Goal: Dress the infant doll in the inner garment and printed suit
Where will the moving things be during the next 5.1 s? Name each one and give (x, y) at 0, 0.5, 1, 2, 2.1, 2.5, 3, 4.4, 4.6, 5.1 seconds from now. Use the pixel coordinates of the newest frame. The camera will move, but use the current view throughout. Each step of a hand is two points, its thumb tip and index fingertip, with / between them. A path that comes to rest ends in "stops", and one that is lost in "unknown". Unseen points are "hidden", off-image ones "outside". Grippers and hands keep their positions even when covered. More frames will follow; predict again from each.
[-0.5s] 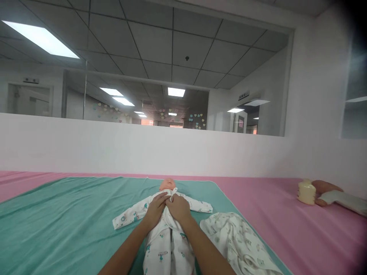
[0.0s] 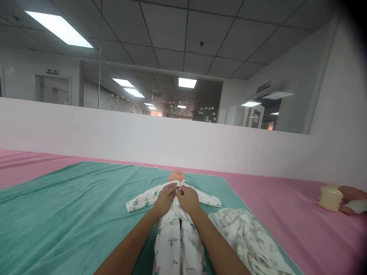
left hand: (175, 191)/(180, 188) (175, 192)/(180, 188) (173, 193)/(179, 190) (172, 201)/(180, 198) (172, 201)/(180, 198) (173, 200)/(180, 197) (171, 201)/(179, 200) stops
right hand: (180, 192)/(180, 195) (182, 191)/(183, 195) (182, 193)/(182, 192) (175, 203)/(182, 205) (173, 203)/(180, 203) (178, 204)/(179, 206) (179, 207)/(179, 214) (181, 201)/(179, 203) (182, 203)/(179, 205) (182, 200)/(182, 204)

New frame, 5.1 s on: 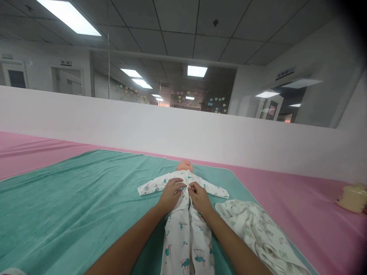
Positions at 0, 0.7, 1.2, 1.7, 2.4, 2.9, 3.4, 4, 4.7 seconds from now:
left hand: (178, 191)/(187, 188) (180, 190)/(188, 188) (181, 190)/(188, 189) (182, 191)/(187, 189) (190, 197)/(188, 193) (182, 190)/(178, 194) (182, 189)/(188, 185) (172, 186)/(171, 187) (139, 186)/(141, 182)
right hand: (190, 188)/(190, 192) (191, 187)/(190, 191) (191, 187)/(190, 190) (191, 187)/(190, 190) (193, 184)/(197, 191) (225, 190)/(228, 194) (212, 187)/(208, 183) (199, 184)/(198, 178) (200, 185)/(198, 179)

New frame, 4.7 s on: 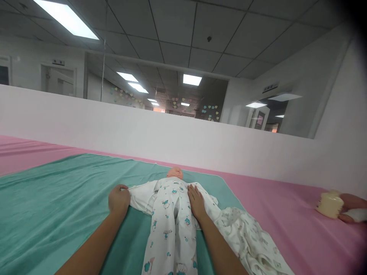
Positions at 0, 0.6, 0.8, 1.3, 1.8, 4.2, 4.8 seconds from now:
white printed baby top: (169, 196) (169, 197) (168, 200) (168, 200) (168, 200) (155, 203) (170, 205)
left hand: (124, 193)/(127, 189) (118, 196)/(122, 189) (117, 192)/(122, 186) (157, 189)/(162, 182) (149, 193)/(153, 181) (129, 183)/(129, 181) (142, 185)/(143, 179)
right hand: (189, 192)/(188, 186) (190, 193)/(187, 187) (190, 193)/(187, 186) (190, 192)/(187, 186) (192, 192)/(189, 185) (159, 186)/(159, 177) (195, 203)/(190, 192)

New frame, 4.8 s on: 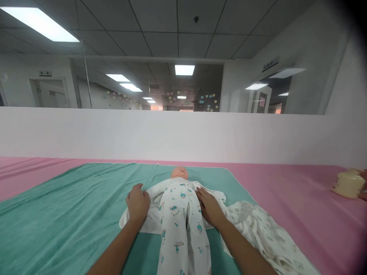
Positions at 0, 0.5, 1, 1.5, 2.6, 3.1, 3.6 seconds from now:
white printed baby top: (175, 209) (184, 209) (188, 206) (199, 205) (200, 208) (200, 211) (190, 212)
infant doll: (181, 210) (180, 213) (177, 210) (174, 207) (164, 209) (169, 209) (172, 208)
left hand: (143, 192)/(143, 185) (195, 191)/(196, 186) (195, 199)/(196, 186) (194, 200)/(199, 189) (192, 197)/(196, 193) (203, 197)/(204, 190) (173, 195)/(175, 191)
right hand: (200, 203)/(194, 192) (198, 203)/(194, 201) (200, 201)/(200, 201) (218, 191)/(220, 195) (230, 187)/(228, 193) (230, 186)/(227, 192) (212, 187)/(211, 189)

